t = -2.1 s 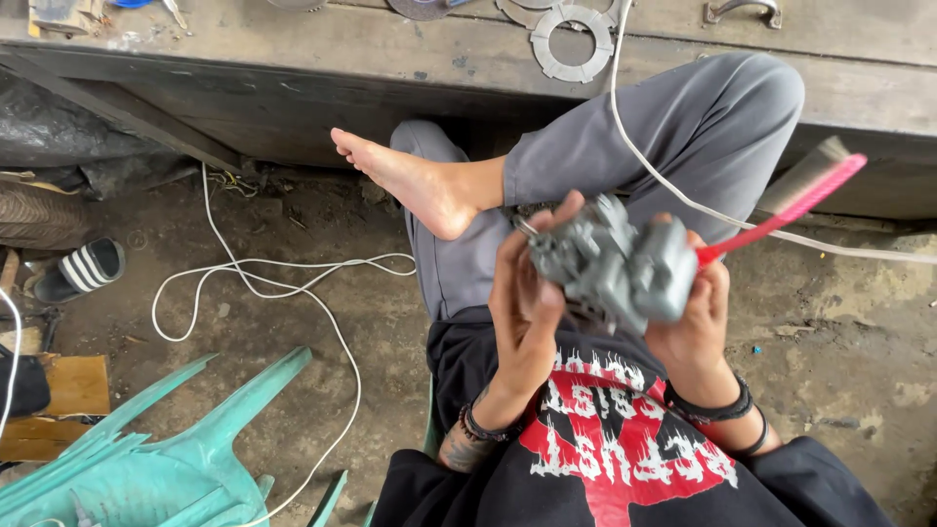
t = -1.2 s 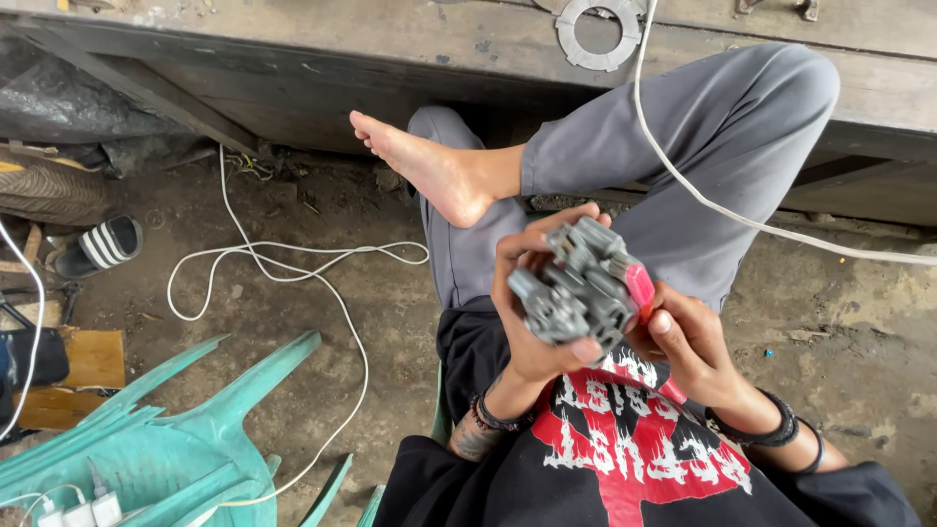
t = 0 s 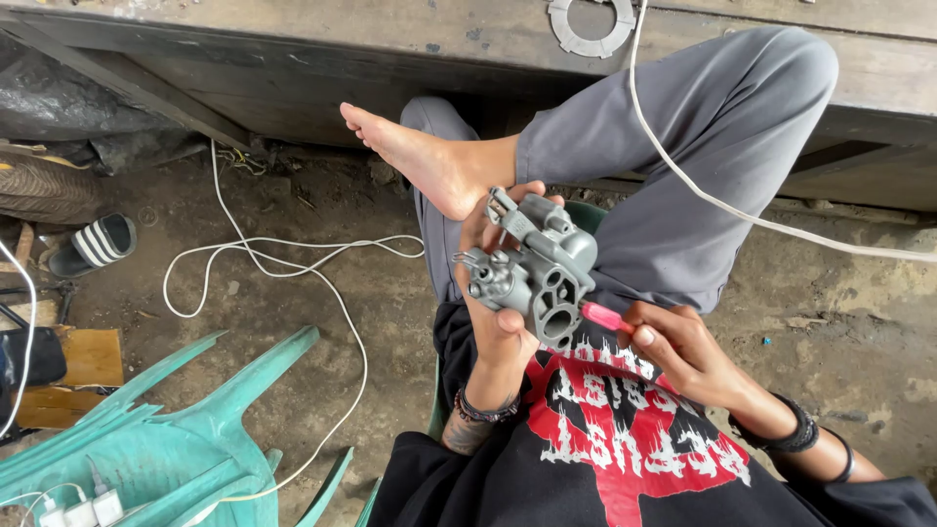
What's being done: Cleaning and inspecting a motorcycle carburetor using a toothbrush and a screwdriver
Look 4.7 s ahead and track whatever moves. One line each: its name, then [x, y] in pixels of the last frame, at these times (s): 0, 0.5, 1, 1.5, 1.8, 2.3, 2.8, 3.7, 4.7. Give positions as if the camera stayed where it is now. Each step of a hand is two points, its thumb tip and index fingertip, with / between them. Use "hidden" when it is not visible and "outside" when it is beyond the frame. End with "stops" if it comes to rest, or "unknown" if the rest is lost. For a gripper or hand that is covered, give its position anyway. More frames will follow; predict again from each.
grey metal carburetor: [533, 266] [541, 256] [540, 255] [534, 240] [523, 221] [503, 231] [523, 241] [532, 237] [534, 238]
red-pink toothbrush: [632, 329] [625, 337] [635, 331] [621, 325] [595, 343] [602, 348] [571, 355] [596, 314] [635, 314]
left hand: [508, 333]/[490, 197] [511, 304]/[508, 193] [495, 296]/[506, 189] [488, 261]/[502, 188] [462, 225]/[502, 180] [439, 240]/[463, 187] [458, 257]/[450, 198] [493, 276]/[461, 227] [469, 244]/[532, 181]
right hand: [640, 332]/[634, 351] [633, 330]/[611, 346] [642, 329]/[619, 345] [625, 318]/[602, 334] [602, 337]/[588, 342] [613, 339]/[593, 346] [578, 351]/[561, 362] [600, 319]/[588, 315] [642, 315]/[623, 300]

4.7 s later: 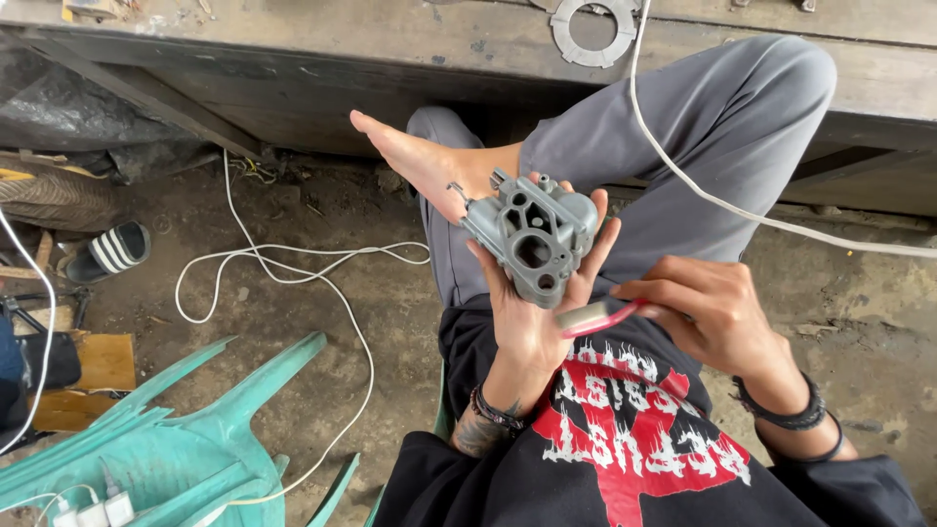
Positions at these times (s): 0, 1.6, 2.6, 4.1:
grey metal carburetor: [533, 234] [540, 271] [542, 313] [584, 308]
red-pink toothbrush: [632, 307] [642, 345] [707, 320] [689, 320]
left hand: [469, 240]/[531, 179] [484, 301]/[556, 210] [484, 339]/[553, 239] [576, 359]/[588, 252]
right hand: [639, 308]/[621, 293] [627, 325]/[618, 340] [723, 324]/[680, 323] [705, 324]/[691, 339]

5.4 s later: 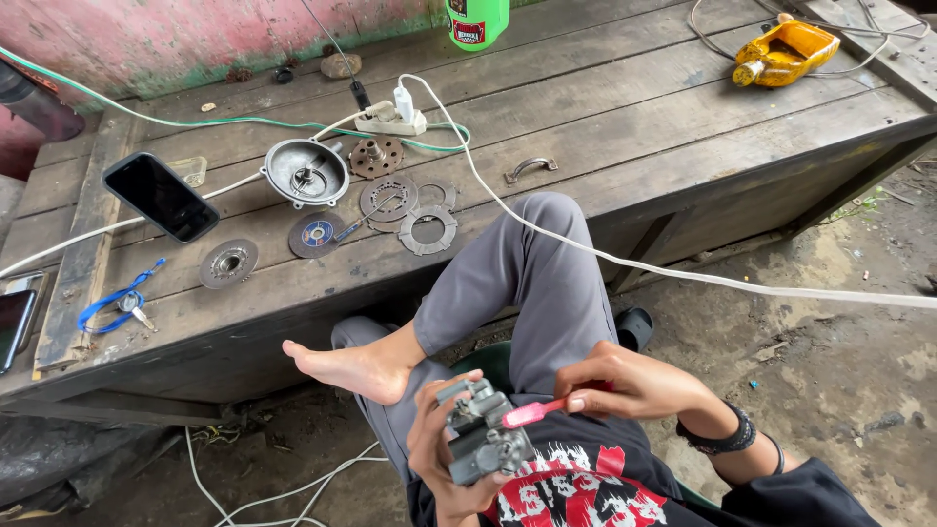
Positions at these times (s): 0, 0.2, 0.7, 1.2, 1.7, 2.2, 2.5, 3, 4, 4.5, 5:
grey metal carburetor: [485, 432] [492, 437] [487, 439] [457, 446] [472, 450] [492, 427] [497, 435] [492, 434] [456, 458] [453, 475] [460, 477]
red-pink toothbrush: [561, 404] [556, 412] [571, 401] [569, 385] [547, 387] [556, 383] [575, 358] [583, 352] [546, 384] [542, 412] [532, 378]
left hand: [508, 470]/[472, 391] [512, 481]/[482, 397] [507, 480]/[476, 400] [462, 494]/[447, 405] [481, 497]/[471, 409] [512, 467]/[479, 401] [500, 481]/[494, 413] [479, 483]/[485, 417] [451, 504]/[415, 411] [450, 514]/[438, 422] outside/[456, 415]
right hand: [567, 406]/[575, 412] [559, 414]/[566, 420] [573, 407]/[570, 413] [557, 401]/[558, 405] [544, 402]/[545, 410] [559, 385]/[538, 376] [573, 374]/[557, 351] [577, 360]/[564, 341] [546, 391]/[529, 390] [544, 411]/[547, 420] [535, 381]/[527, 386]

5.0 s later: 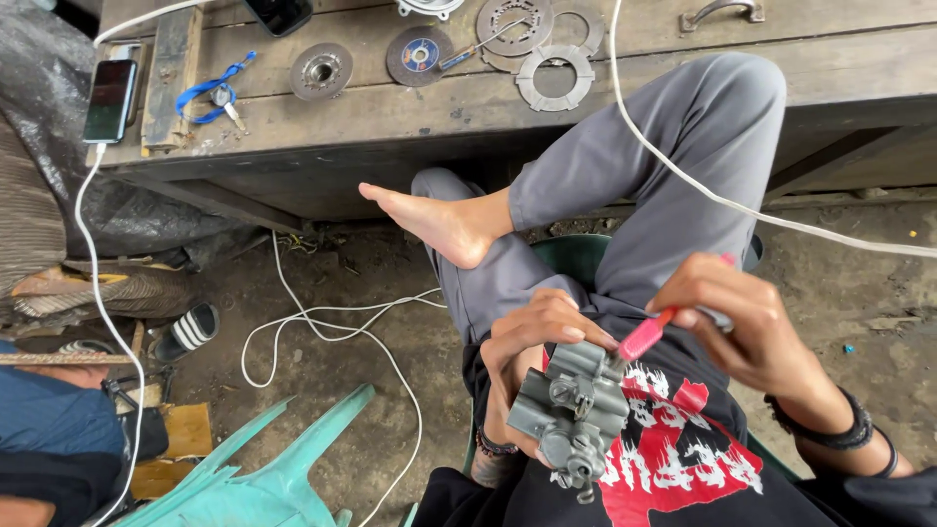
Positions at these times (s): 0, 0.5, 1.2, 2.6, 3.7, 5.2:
grey metal carburetor: [572, 410] [601, 398] [573, 412] [563, 374] [590, 377] [543, 364]
red-pink toothbrush: [671, 313] [705, 305] [677, 295] [680, 335] [768, 318] [624, 202]
left hand: [555, 460]/[580, 338] [586, 453]/[602, 334] [552, 459]/[570, 348] [515, 345]/[594, 304] [547, 359]/[624, 318] [487, 356]/[583, 304]
right hand: [679, 321]/[657, 318] [708, 325]/[678, 317] [679, 307]/[660, 309] [682, 346]/[667, 334] [771, 327]/[727, 316] [636, 210]/[617, 202]

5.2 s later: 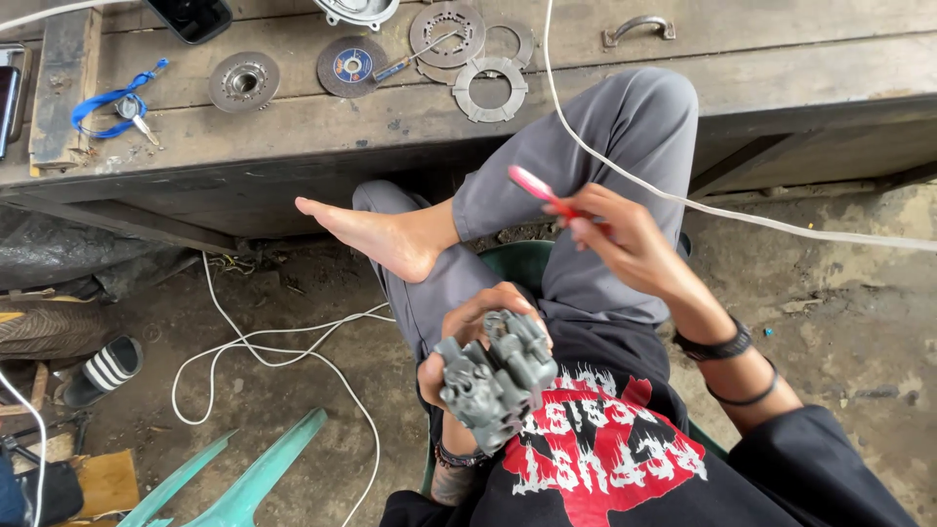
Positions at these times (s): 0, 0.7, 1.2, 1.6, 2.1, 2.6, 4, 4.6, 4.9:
grey metal carburetor: [495, 376] [451, 320] [459, 343] [452, 323] [451, 325] [461, 365] [534, 336] [498, 351] [499, 356]
red-pink toothbrush: [564, 209] [478, 51] [492, 66] stops
dark-handled screwdriver: [411, 57] [411, 57] [406, 92] [401, 82] [544, 125] [691, 227] [698, 215] [684, 263] [670, 311]
left hand: [438, 374]/[530, 312] [394, 327]/[458, 264] [456, 399]/[439, 248] [421, 373]/[463, 280] [444, 397]/[439, 250] [495, 427]/[416, 315] [502, 369]/[514, 303] [512, 402]/[457, 272] [514, 419]/[460, 278]
right hand: [575, 217]/[557, 210] [440, 79]/[414, 52] [423, 86]/[409, 89] [404, 85]/[406, 68] [531, 126]/[546, 115] [670, 249]/[661, 236] [701, 187]/[700, 184] [893, 223]/[838, 235] [644, 350]/[653, 285]

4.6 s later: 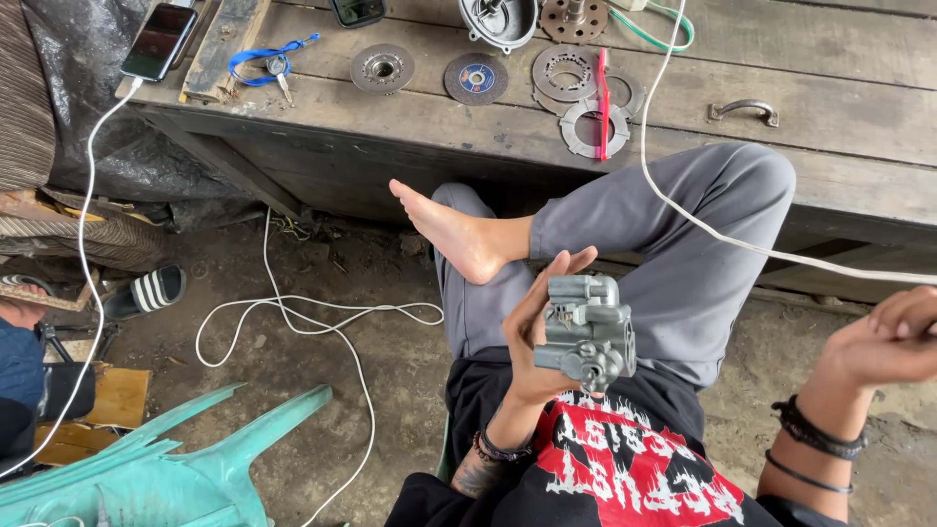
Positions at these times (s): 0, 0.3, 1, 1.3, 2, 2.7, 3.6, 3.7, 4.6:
grey metal carburetor: [586, 332] [586, 337] [634, 354] [607, 339] [603, 392] [649, 332] stops
dark-handled screwdriver: [747, 321] [739, 352] hidden hidden [811, 410] [744, 435] [730, 426] [743, 464] [738, 485]
left hand: [592, 379]/[560, 256] [590, 394]/[564, 261] [624, 429]/[592, 273] [606, 412]/[585, 276] [634, 440]/[565, 339] [661, 352]/[628, 310] [652, 353]/[629, 316] [653, 348]/[633, 314] [649, 357]/[626, 319]
right hand: outside/[907, 335] [706, 381]/[725, 325] [626, 400]/[639, 336] [619, 395]/[628, 359] [816, 412]/[851, 403] [754, 437]/[787, 435] [699, 433]/[706, 408] [706, 461]/[726, 424] [685, 474]/[689, 432]

